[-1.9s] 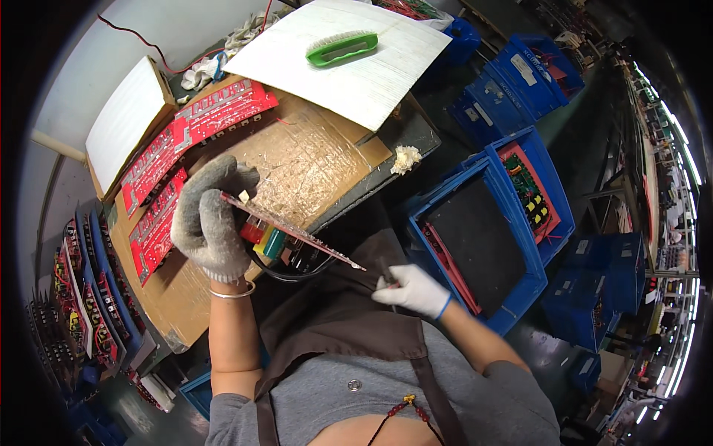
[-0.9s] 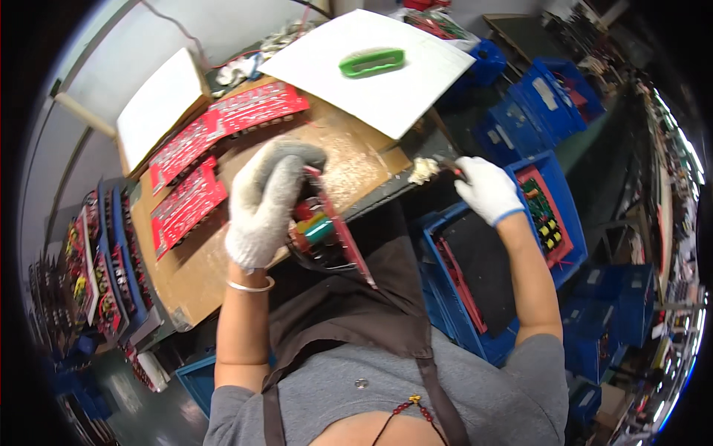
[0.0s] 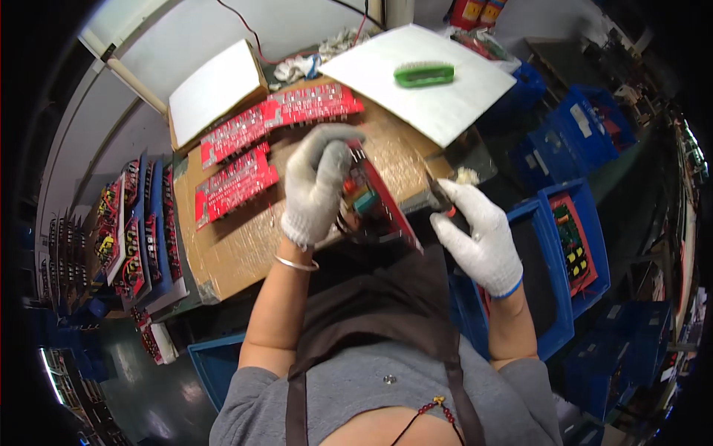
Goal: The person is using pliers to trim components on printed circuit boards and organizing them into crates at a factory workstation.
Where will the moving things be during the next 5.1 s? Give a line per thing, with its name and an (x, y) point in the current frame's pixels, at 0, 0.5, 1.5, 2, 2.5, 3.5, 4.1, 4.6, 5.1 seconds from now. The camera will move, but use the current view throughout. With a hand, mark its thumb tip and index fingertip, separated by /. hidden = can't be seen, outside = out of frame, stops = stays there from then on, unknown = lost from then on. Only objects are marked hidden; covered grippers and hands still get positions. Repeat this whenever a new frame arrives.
red circuit board: (379, 198) (371, 167) (364, 196) (313, 202) (289, 222) (331, 202) (327, 207) (330, 204) (337, 199)
cutting pliers with red and black handles: (443, 198) (452, 218) (443, 225) (478, 198) (483, 194) (340, 194) (320, 181) (334, 174) (490, 202)
left hand: (339, 143)/(354, 142) (335, 130)/(337, 124) (322, 147)/(331, 141) (234, 187)/(276, 145) (213, 205)/(237, 189) (257, 192)/(297, 172) (257, 192)/(300, 172) (262, 188)/(302, 171) (253, 193)/(286, 175)
right hand: (438, 221)/(435, 185) (468, 237)/(461, 191) (443, 258)/(420, 243) (482, 213)/(483, 200) (485, 207)/(486, 197) (367, 212)/(344, 179) (350, 183)/(319, 164) (359, 187)/(332, 166) (491, 222)/(494, 200)

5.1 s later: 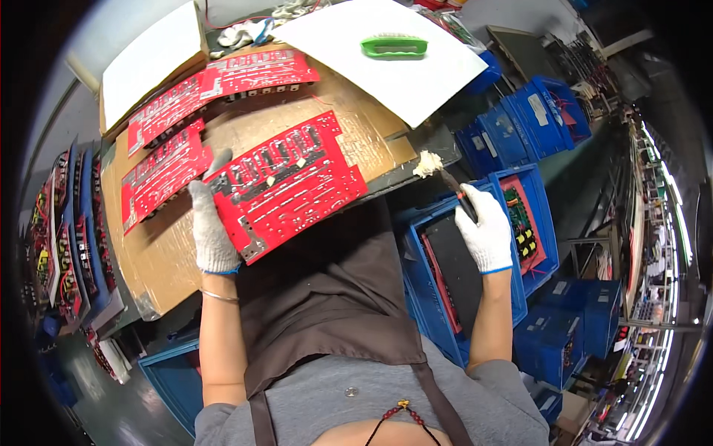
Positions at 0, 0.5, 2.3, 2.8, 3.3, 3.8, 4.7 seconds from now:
cutting pliers with red and black handles: (457, 190) (450, 180) (345, 159) (343, 154) (401, 160) (454, 185) (340, 162)
right hand: (457, 211)/(461, 188) (455, 199)/(459, 172) (375, 173)/(349, 142) (370, 171)/(345, 141) (411, 180)/(405, 151) (456, 206)/(459, 180) (367, 184)/(348, 146)

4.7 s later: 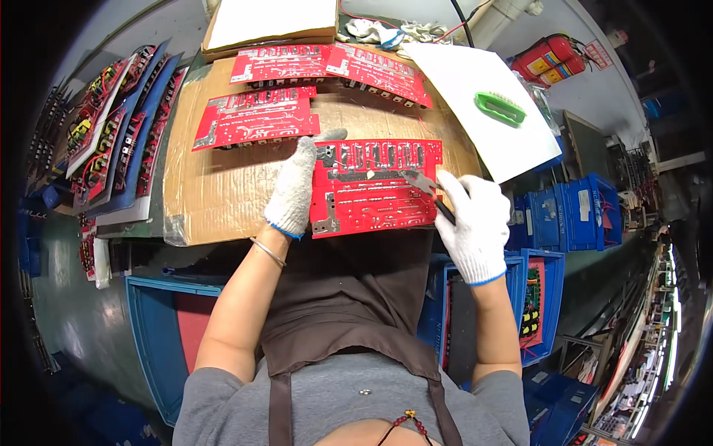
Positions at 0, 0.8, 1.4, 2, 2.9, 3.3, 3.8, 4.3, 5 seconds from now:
cutting pliers with red and black handles: (429, 187) (416, 175) (413, 169) (430, 157) (380, 168) (432, 150) (413, 167) (414, 171) (404, 175)
right hand: (441, 215)/(444, 177) (434, 201)/(429, 161) (439, 190)/(424, 156) (433, 177)/(434, 152) (410, 186)/(393, 153) (434, 170)/(437, 146) (436, 186)/(428, 156) (430, 190)/(427, 157) (428, 195)/(415, 162)

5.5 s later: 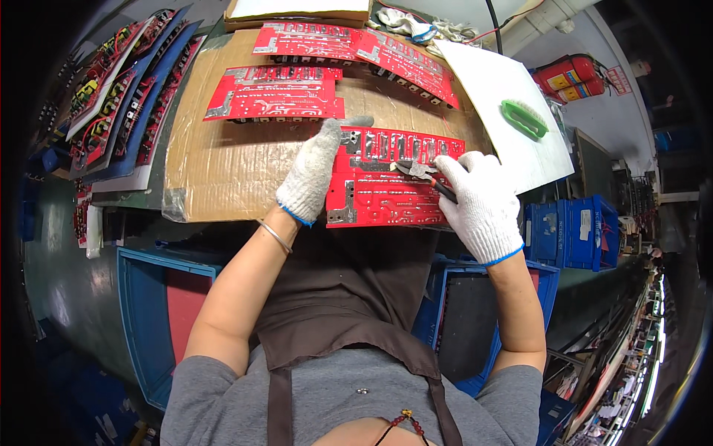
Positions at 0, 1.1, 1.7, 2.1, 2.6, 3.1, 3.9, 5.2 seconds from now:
cutting pliers with red and black handles: (424, 174) (422, 181) (419, 180) (418, 186) (420, 184) (418, 184) (417, 182) (472, 214)
right hand: (446, 199)/(440, 163) (440, 207)/(436, 165) (436, 209)/(437, 171) (432, 214)/(436, 178) (433, 212)/(440, 172) (430, 216)/(434, 177) (430, 213)/(435, 172) (467, 232)/(477, 210)

